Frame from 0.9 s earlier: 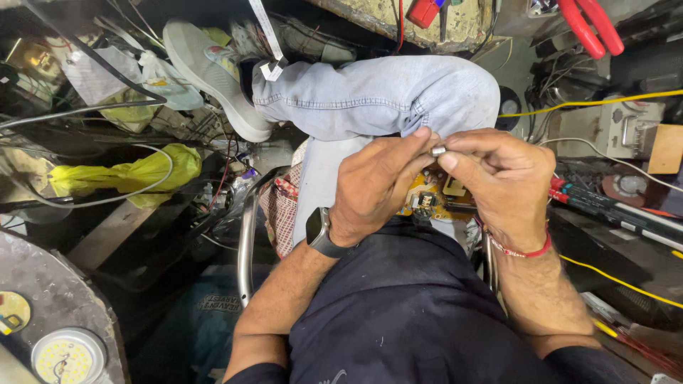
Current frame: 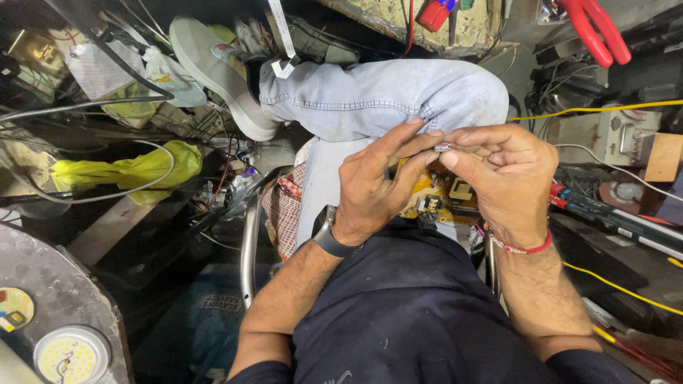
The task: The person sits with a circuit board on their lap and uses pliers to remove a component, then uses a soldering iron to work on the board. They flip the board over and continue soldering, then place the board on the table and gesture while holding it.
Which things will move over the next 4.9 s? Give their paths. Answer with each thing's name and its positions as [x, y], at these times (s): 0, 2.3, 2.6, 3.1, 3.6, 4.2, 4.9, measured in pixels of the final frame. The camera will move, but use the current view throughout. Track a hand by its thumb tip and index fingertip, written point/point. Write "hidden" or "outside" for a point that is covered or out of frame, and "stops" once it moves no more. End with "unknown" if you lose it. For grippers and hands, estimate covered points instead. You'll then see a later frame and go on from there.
small black capacitor: [442, 148] [380, 117] [384, 118] [406, 134] [409, 139] [399, 126] [405, 136]
red-handled pliers: [589, 18] [623, 39] [601, 135] [495, 157] [494, 155] [505, 148] [491, 151]
left hand: [429, 155]/[412, 123] [370, 126]/[376, 107] [379, 127]/[385, 107] [399, 140]/[404, 119] [405, 145]/[409, 128] [388, 128]/[399, 115] [396, 141]/[406, 129]
right hand: [448, 155]/[461, 138] [598, 60]/[607, 52] [541, 194]/[550, 157] [512, 174]/[525, 127] [526, 166]/[527, 129] [533, 180]/[539, 121] [528, 165]/[537, 129]

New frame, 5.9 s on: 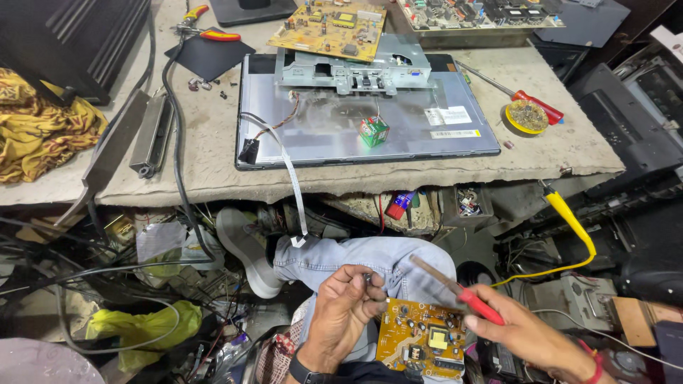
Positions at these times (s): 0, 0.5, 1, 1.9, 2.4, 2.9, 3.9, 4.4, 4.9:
small black capacitor: [368, 278] [369, 267] hidden hidden hidden [531, 126] [530, 127] [524, 129] [521, 156]
red-handled pliers: [462, 292] [508, 217] [475, 204] [485, 215] stops
left hand: [359, 277]/[369, 274] [363, 273]/[370, 266] [379, 282]/[378, 275] [385, 269]/[386, 268] [392, 251]/[384, 233] [362, 287]/[359, 278] [360, 298]/[357, 290] [364, 306]/[361, 297] [358, 307]/[355, 298]
right hand: [467, 322]/[454, 293] [492, 252]/[506, 237] [473, 232]/[492, 213] [402, 273]/[399, 260] [451, 218]/[450, 203] [542, 132]/[538, 125] [539, 131]/[538, 123] [533, 135]/[533, 125] [523, 158]/[531, 156]

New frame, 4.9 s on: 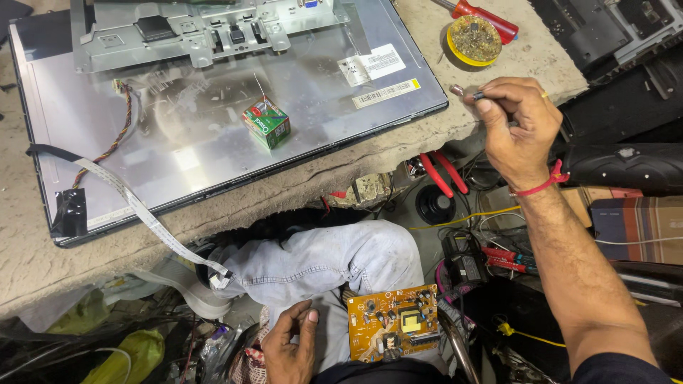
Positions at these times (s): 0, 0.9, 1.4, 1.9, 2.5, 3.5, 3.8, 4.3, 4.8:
small black capacitor: [478, 95] hidden hidden [467, 293] [438, 299] [436, 291] [432, 288] [417, 297] [416, 294]
orange and green circuit board with black cable: [394, 323] [394, 323] [388, 307] [394, 299] [384, 301] [386, 310] stops
left hand: [313, 313]/[308, 300] [310, 318]/[306, 307] [356, 335]/[334, 298] [368, 329]/[366, 301] [365, 337]/[361, 312] [369, 350]/[365, 322] stops
right hand: [481, 97]/[491, 93] [493, 117]/[506, 107] [465, 287]/[469, 273] [474, 304]/[474, 293] [441, 305]/[447, 300] [440, 293]/[440, 282] [431, 297]/[433, 285] [424, 299]/[422, 297] [417, 297]/[424, 291]

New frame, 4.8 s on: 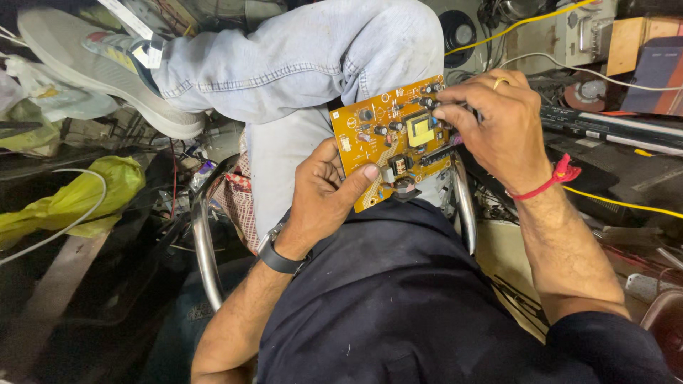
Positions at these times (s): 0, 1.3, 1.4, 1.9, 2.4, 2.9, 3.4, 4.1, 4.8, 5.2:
orange and green circuit board with black cable: [395, 140] [390, 136] [380, 136] [392, 151] [394, 151] [410, 167] [448, 184] [440, 157] [433, 138] [414, 150]
left hand: [372, 168]/[370, 139] [366, 148]/[309, 85] [414, 185]/[358, 113] [435, 183]/[455, 145] [447, 189]/[460, 152] [445, 187]/[473, 139] [438, 212]/[451, 200] [478, 257]/[457, 219] [434, 216]/[431, 197] [414, 198]/[390, 180]
right hand: [436, 110]/[446, 99] [452, 106]/[441, 101] [452, 103]/[443, 99] [453, 115]/[444, 108] [448, 111]/[442, 106] [469, 97]/[450, 86] [510, 245]/[427, 73] [472, 191]/[456, 122] [435, 174]/[449, 104] [415, 213]/[438, 74]

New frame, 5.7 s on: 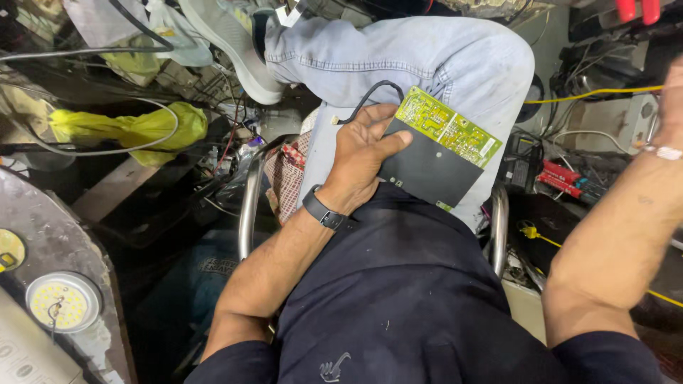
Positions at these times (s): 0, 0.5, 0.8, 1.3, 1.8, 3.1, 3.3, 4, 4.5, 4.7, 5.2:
orange and green circuit board with black cable: [438, 148] [436, 156] [436, 155] [429, 153] [429, 152] [430, 153] [430, 153] [429, 156] [431, 158] [433, 160] [435, 162]
yellow soldering iron: hidden hidden [544, 208] [502, 193] [499, 192] [522, 177] [518, 178] [532, 168] [542, 161] [565, 154] [616, 161]
left hand: [407, 137]/[399, 110] [406, 146]/[403, 121] [407, 147]/[405, 122] [407, 147]/[406, 120] [407, 146]/[406, 120] [408, 147]/[409, 121] [407, 147]/[407, 121] [407, 148]/[407, 124] [411, 152]/[412, 127] stops

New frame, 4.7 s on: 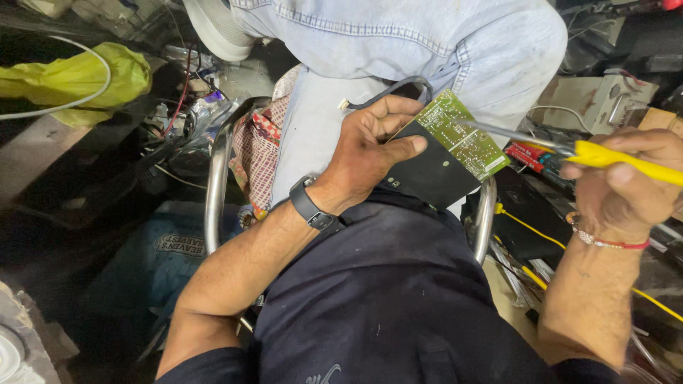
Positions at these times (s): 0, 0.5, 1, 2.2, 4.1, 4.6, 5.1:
orange and green circuit board with black cable: [444, 153] [452, 153] [455, 153] [470, 178] stops
yellow soldering iron: [590, 154] [627, 161] [613, 163] [588, 158] [625, 175] [592, 236] [571, 227]
left hand: [422, 144]/[426, 112] [421, 143]/[424, 112] [424, 143]/[424, 112] [367, 172]/[366, 145] unknown
right hand: [628, 173]/[619, 160] [659, 188]/[628, 184] [647, 185]/[617, 181] [607, 177]/[584, 180] [625, 211]/[601, 200] [551, 274]/[578, 262] [488, 228]/[575, 239]

